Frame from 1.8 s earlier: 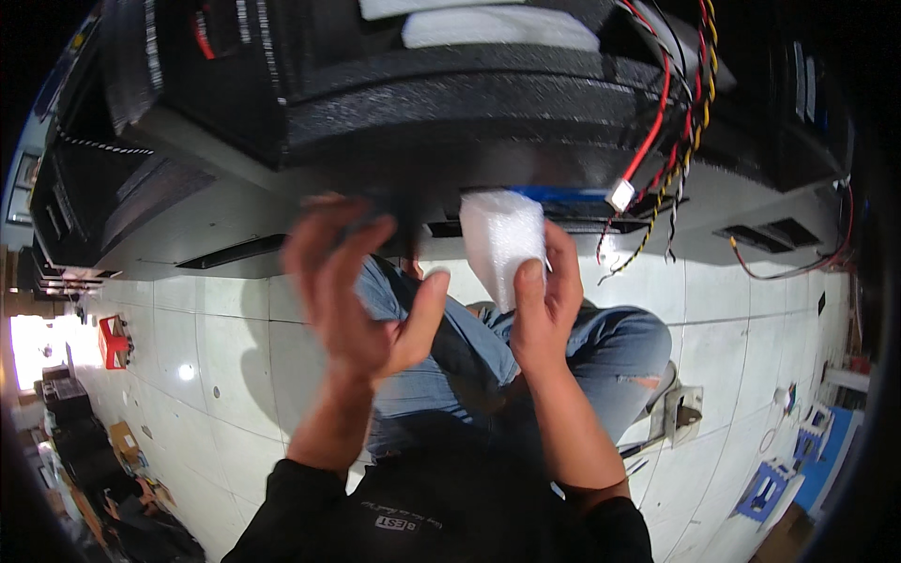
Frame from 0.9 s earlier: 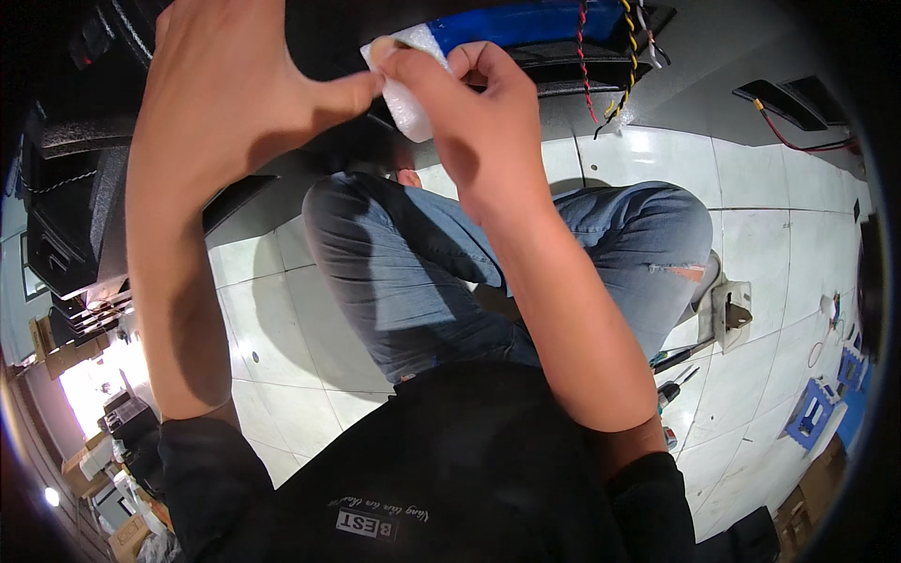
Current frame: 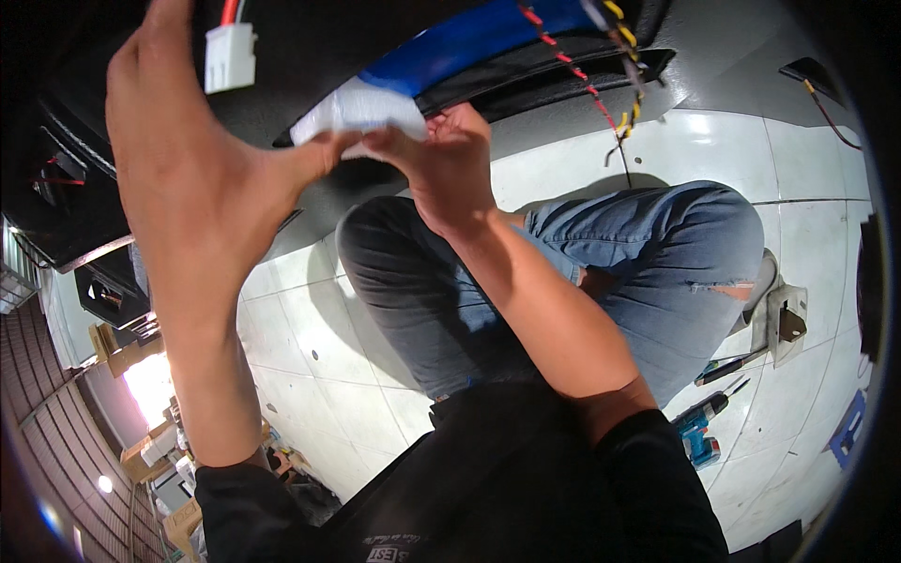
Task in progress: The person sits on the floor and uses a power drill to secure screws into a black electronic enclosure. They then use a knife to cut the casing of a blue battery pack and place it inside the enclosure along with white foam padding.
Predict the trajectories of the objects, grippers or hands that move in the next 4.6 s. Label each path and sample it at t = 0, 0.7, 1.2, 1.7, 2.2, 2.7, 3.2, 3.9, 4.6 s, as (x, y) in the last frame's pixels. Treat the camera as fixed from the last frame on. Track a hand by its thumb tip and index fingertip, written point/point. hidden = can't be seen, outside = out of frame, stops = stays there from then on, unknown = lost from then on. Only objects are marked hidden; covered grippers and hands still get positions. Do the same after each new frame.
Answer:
white foam block: hidden hidden hidden hidden hidden hidden hidden (111, 129) (576, 264)
left hand: (311, 113)/outside (314, 97)/outside (348, 111)/(210, 12) (429, 309)/(391, 279) (138, 307)/(127, 192) unknown
right hand: (359, 136)/(378, 99) (394, 159)/(415, 142) (536, 220)/(554, 178) (541, 291)/(551, 268) (534, 294)/(545, 269) (528, 277)/(538, 256) (531, 273)/(540, 254) (539, 269)/(547, 249) (582, 306)/(613, 248)

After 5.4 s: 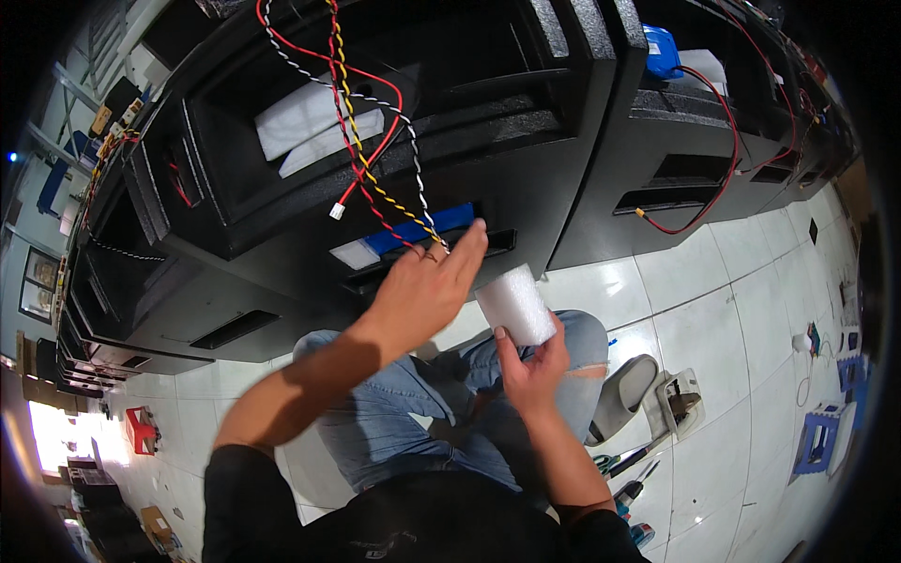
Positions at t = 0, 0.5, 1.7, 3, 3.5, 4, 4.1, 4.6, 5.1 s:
white foam block: (515, 307) (503, 324) (492, 336) (453, 382) (366, 387) (335, 400) stops
long knife with black handle: (639, 455) (639, 455) (639, 455) (645, 456) (573, 433) (340, 405) (338, 405) (342, 414) (342, 416)
left hand: (451, 280)/(471, 241) (440, 253)/(467, 220) (463, 365)/(458, 295) (433, 369)/(447, 350) (381, 413)/(335, 359) (354, 417)/(299, 383) stops
right hand: (499, 332)/(530, 308) (492, 346)/(519, 323) (479, 361)/(508, 337) (623, 456)/(622, 461) (550, 489)/(557, 471) (392, 455)/(366, 417) (391, 457)/(362, 419) (395, 461)/(347, 419) (396, 459)/(346, 419)

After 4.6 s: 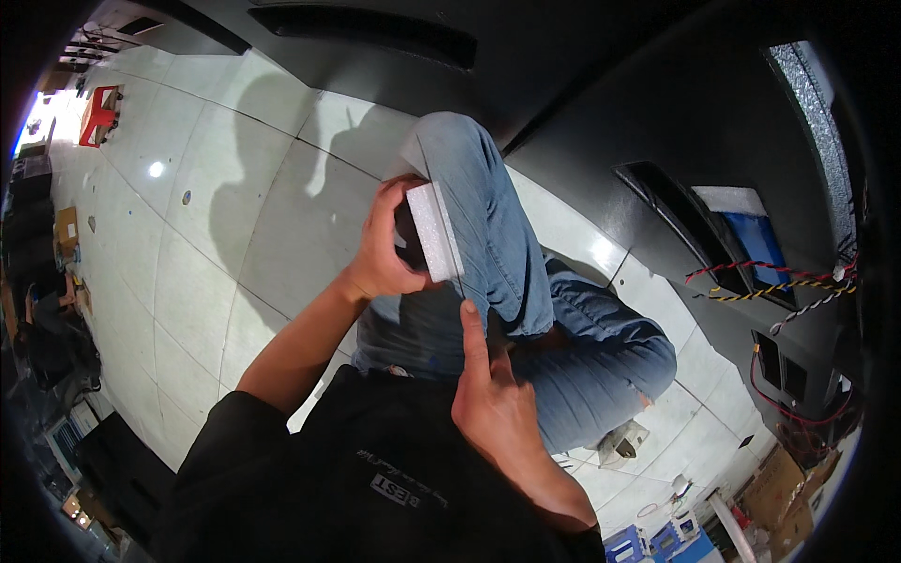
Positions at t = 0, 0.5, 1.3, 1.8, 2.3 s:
white foam block: (435, 232) (427, 227) (421, 225) (417, 217) (415, 211)
long knife with black handle: (458, 279) (462, 284) (480, 299) (496, 311) (494, 307)
right hand: (473, 376)/(474, 303) (470, 369)/(467, 296) (461, 367)/(464, 295) (467, 364)/(461, 296) (461, 352)/(459, 286)

